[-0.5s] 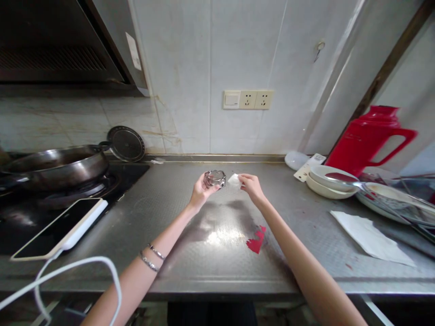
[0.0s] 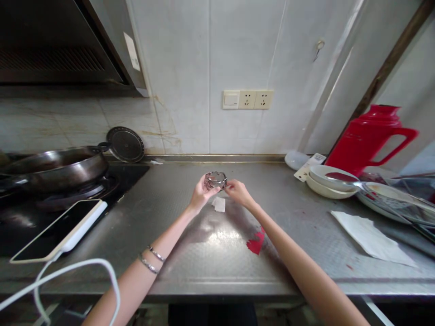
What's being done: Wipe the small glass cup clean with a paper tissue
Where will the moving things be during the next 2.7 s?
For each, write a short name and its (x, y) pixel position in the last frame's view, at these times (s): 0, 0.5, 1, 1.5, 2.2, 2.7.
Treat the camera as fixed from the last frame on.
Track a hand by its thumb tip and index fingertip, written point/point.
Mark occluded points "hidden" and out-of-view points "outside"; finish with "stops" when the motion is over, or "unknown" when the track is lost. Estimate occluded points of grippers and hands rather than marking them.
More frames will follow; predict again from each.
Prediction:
small glass cup: (216, 181) (224, 185) (243, 187) (299, 192) (321, 200) (319, 202)
left hand: (221, 187)/(215, 177) (227, 195)/(222, 179) (247, 201)/(244, 182) (305, 206)/(297, 188) (328, 216)/(314, 197) unknown
right hand: (227, 191)/(221, 188) (228, 195)/(224, 178) (247, 200)/(243, 180) (308, 204)/(300, 182) (331, 212)/(322, 190) (329, 213)/(321, 191)

